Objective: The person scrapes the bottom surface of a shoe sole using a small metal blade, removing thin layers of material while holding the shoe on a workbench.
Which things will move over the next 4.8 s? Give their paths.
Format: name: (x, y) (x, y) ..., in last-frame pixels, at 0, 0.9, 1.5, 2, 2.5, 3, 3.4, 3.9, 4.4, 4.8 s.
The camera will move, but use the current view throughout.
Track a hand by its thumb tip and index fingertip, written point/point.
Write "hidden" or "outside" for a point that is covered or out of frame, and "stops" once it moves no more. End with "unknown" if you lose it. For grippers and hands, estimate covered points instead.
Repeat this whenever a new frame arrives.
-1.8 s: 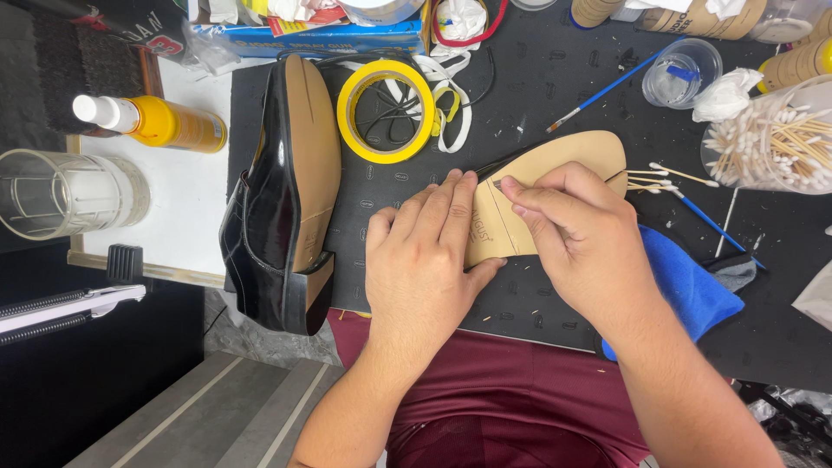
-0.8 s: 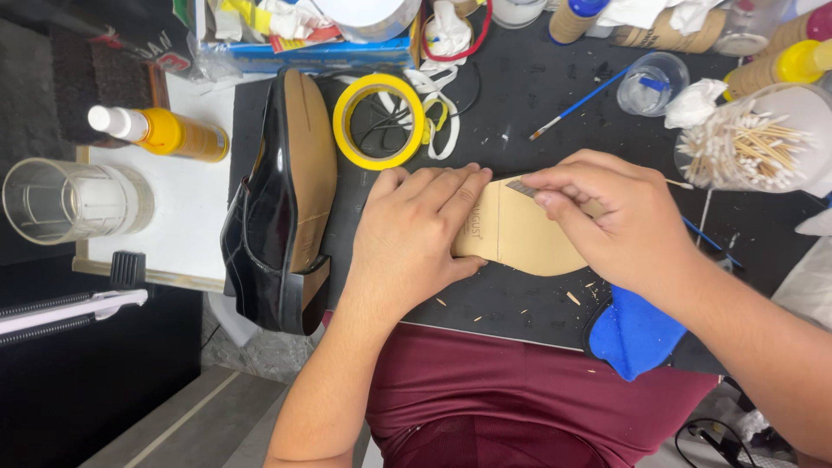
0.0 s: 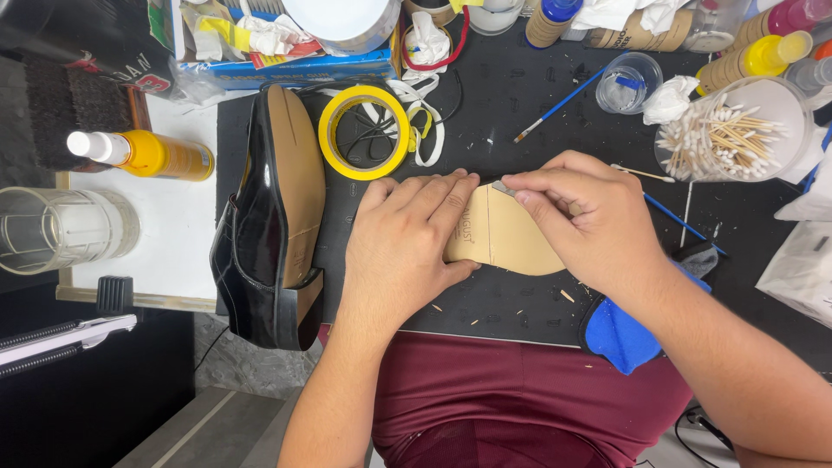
left hand: (464, 268)/(473, 173) (466, 269)/(471, 174) (466, 270)/(472, 173) (466, 269)/(472, 176) (465, 269)/(472, 175) (475, 271)/(456, 179) stops
right hand: (524, 196)/(510, 180) (522, 202)/(502, 189) (521, 199)/(502, 184) (517, 205)/(498, 190) (533, 206)/(518, 187) (514, 213)/(511, 191) (506, 204)/(498, 186) (507, 201)/(491, 186) (507, 203)/(497, 189) (508, 206)/(500, 190)

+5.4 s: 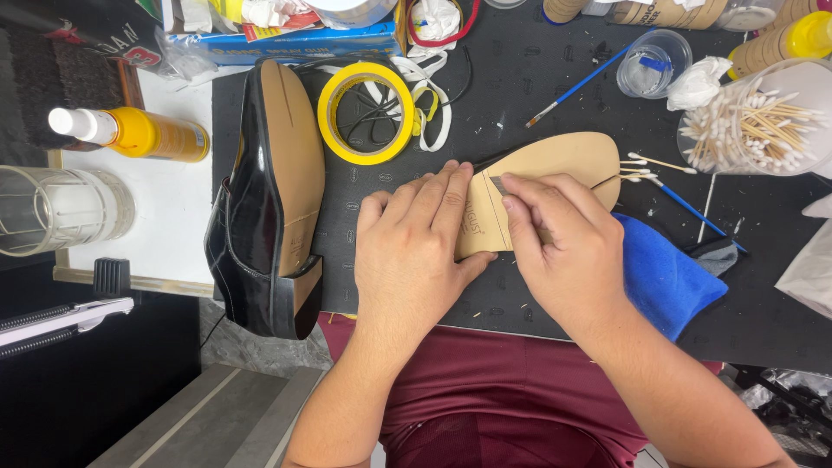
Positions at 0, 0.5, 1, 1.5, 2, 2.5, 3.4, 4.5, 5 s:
right hand: (511, 198)/(509, 178) (510, 196)/(504, 175) (519, 193)/(502, 175) (520, 187)/(510, 170) (521, 184)/(506, 172) (519, 185)/(503, 171) (523, 183)/(502, 169) stops

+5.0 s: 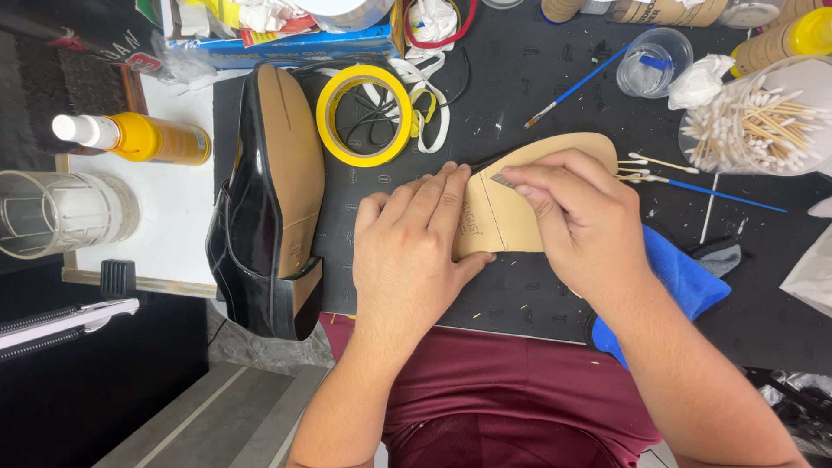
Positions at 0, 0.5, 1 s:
small metal blade: (503, 179) (502, 183) (527, 247)
right hand: (526, 187)/(510, 174) (521, 193)/(510, 176) (538, 259)/(539, 239)

